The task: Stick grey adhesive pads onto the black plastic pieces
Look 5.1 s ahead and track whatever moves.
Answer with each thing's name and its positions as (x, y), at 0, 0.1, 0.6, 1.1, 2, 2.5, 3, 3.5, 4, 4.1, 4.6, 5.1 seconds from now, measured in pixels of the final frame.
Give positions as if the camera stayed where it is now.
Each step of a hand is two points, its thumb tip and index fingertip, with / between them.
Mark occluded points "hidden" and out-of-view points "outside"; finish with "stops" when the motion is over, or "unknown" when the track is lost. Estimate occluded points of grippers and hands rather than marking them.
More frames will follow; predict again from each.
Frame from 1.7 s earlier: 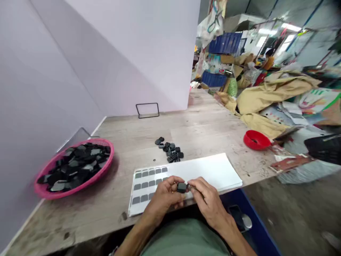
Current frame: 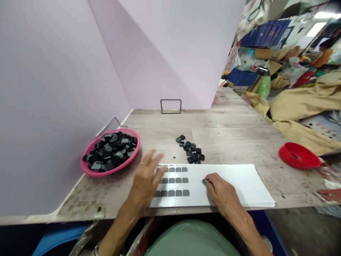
small dark blade tool: (205, 181) (200, 180) (189, 180) (204, 184) (219, 195) (214, 191) (209, 188) (205, 186) (204, 186) (204, 186) (204, 186) (190, 192)
black plastic piece: hidden hidden hidden hidden hidden (195, 182) (196, 184) (199, 186) (198, 185) (199, 185) (182, 173) (184, 175)
grey adhesive pad: (185, 180) (185, 180) (185, 180) (199, 184) (213, 195) (199, 197) (203, 186) (199, 186) (198, 185) (199, 184) hidden hidden
left hand: (162, 166)/(162, 154) (182, 190)/(183, 175) (187, 213)/(189, 185) (187, 193)/(189, 179) (191, 153)/(196, 153) (196, 178)/(197, 176) (203, 194)/(201, 180) (206, 195)/(203, 182) (206, 194)/(202, 181) (204, 186)/(202, 182) (184, 170)/(183, 169) (186, 177)/(189, 177)
right hand: (210, 182)/(205, 182) (205, 181)/(202, 182) (193, 180)/(191, 182) (205, 183)/(207, 188) (222, 195)/(217, 198) (203, 196)/(196, 182) (212, 190)/(205, 183) (211, 189)/(202, 185) (210, 189)/(201, 184) (210, 188)/(200, 183) (209, 186)/(204, 187) (196, 195)/(192, 197)

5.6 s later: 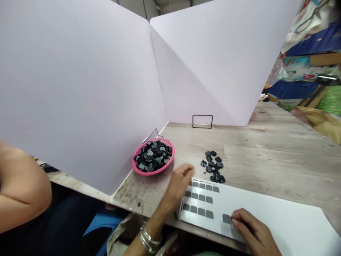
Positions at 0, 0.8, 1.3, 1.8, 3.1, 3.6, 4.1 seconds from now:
small dark blade tool: (233, 220) (237, 215) (238, 214) hidden (243, 214) (241, 214) (232, 211)
black plastic piece: hidden (205, 163) (200, 165) (223, 195) (236, 210) (235, 209) (213, 189)
grey adhesive pad: (227, 219) (230, 213) (232, 212) (231, 219) (236, 210) (234, 208) hidden
left hand: (192, 171)/(195, 170) (206, 166)/(208, 163) (201, 165)/(202, 163) (226, 199)/(224, 191) (245, 224)/(239, 207) (244, 217)/(239, 210) (215, 187)/(212, 185)
right hand: (232, 218)/(233, 226) (242, 215)/(237, 219) (243, 217)/(237, 214) (236, 220)/(224, 198) (253, 219)/(238, 209) (249, 218)/(236, 214) (241, 215)/(236, 215)

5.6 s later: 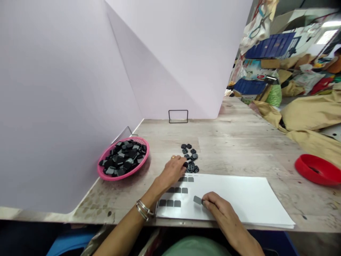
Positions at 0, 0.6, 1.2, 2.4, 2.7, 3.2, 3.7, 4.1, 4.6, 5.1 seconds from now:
small dark blade tool: (203, 202) hidden hidden (209, 200) (208, 200) (203, 201) (184, 202) (186, 201) (190, 200) (204, 201)
black plastic piece: (185, 165) (200, 197) (201, 197) (203, 199) (202, 199) (195, 193) (176, 180) (175, 181) (140, 157) hidden
grey adhesive pad: (198, 200) (205, 212) (207, 207) (203, 197) (202, 198) hidden hidden hidden hidden hidden
grey adhesive pad: (177, 203) (177, 203) (177, 203) (177, 203) (177, 203) (177, 203) (177, 203) (177, 203) (185, 200) (199, 200)
left hand: (184, 167)/(187, 163) (200, 201)/(205, 194) (206, 206)/(204, 192) (206, 209)/(206, 194) (205, 210)/(206, 195) (196, 193)/(197, 192) (179, 180)/(178, 178) (177, 180)/(178, 178) (143, 158)/(144, 155) (186, 170)/(186, 167)
right hand: (206, 200)/(205, 208) (210, 212)/(199, 192) (209, 209)/(202, 200) (215, 203)/(206, 199) (215, 204)/(206, 200) (211, 205)/(205, 206) (189, 204)/(186, 204) (185, 206)/(184, 207) (192, 201)/(193, 207) (208, 200)/(206, 205)

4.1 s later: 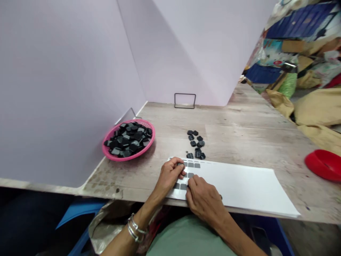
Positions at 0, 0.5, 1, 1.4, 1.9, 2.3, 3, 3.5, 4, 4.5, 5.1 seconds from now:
small dark blade tool: (193, 185) (197, 184) (212, 187) (221, 180) (213, 182) (208, 185) (206, 186) (206, 186) (207, 180) (197, 175) (196, 175)
black plastic piece: (182, 166) (147, 139) hidden hidden hidden hidden hidden hidden hidden hidden hidden
black plastic piece: (190, 156) (190, 156) (191, 155) (193, 164) (197, 179) (200, 186) (200, 185) (200, 185) hidden hidden hidden
grey adhesive pad: (183, 187) (192, 184) (207, 185) (214, 177) (207, 181) (201, 183) (200, 184) (200, 184) hidden hidden hidden
left hand: (184, 165)/(184, 163) (151, 141)/(152, 138) (193, 156)/(192, 152) (193, 149)/(190, 151) (204, 187)/(200, 175) (204, 196)/(203, 181) (203, 195)/(203, 180) (205, 190)/(203, 181) (150, 141)/(152, 138) (192, 204)/(194, 181) (188, 204)/(192, 181)
right hand: (191, 189)/(190, 190) (200, 186)/(200, 191) (216, 186)/(214, 191) (225, 181)/(219, 182) (219, 185)/(213, 183) (214, 188)/(206, 186) (212, 189)/(205, 187) (211, 189)/(204, 189) (211, 183)/(207, 181) (201, 176)/(199, 178) (198, 174)/(197, 178)

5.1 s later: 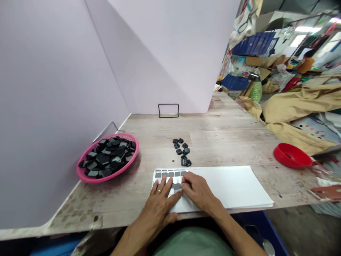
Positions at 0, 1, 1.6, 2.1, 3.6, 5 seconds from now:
small dark blade tool: (182, 184) (203, 193) (203, 190) (203, 189) (192, 172) (209, 187)
black plastic piece: (184, 162) (185, 169) (188, 188) (194, 189) hidden hidden
grey adhesive pad: (177, 186) (198, 194) (197, 191) (196, 188) hidden hidden
grey adhesive pad: (183, 174) (183, 174) (183, 174) (183, 174) (183, 174) (204, 187)
left hand: (178, 218)/(181, 192) (187, 174)/(188, 167) (197, 196)/(195, 183) (201, 200)/(198, 185) (183, 190)/(187, 196) (183, 158)/(186, 155)
right hand: (184, 184)/(184, 188) (207, 191)/(198, 179) (197, 203)/(188, 190) (207, 189)/(200, 184) (197, 173)/(195, 174) (211, 186)/(210, 192)

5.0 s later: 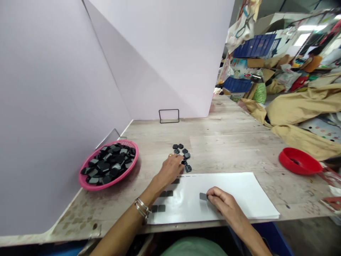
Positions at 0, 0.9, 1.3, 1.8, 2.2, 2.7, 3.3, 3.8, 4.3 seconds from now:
small dark blade tool: (208, 196) hidden hidden (199, 195) (197, 196) (195, 198) (192, 199) (185, 180) hidden
grey adhesive pad: (203, 196) (196, 213) (197, 207) (192, 195) (190, 195) (190, 197) hidden hidden hidden
left hand: (181, 165)/(185, 161) (190, 200)/(190, 192) (193, 206)/(192, 193) (196, 204)/(192, 192) (196, 204)/(191, 192) (196, 205)/(192, 193) (190, 194)/(190, 196) (174, 198)/(178, 203) unknown
right hand: (210, 195)/(209, 201) (199, 213)/(188, 196) (200, 207)/(190, 195) (204, 198)/(194, 194) (202, 199)/(193, 195) (202, 200)/(193, 198) (197, 201)/(190, 201) (190, 182)/(187, 182) (182, 180)/(182, 184)

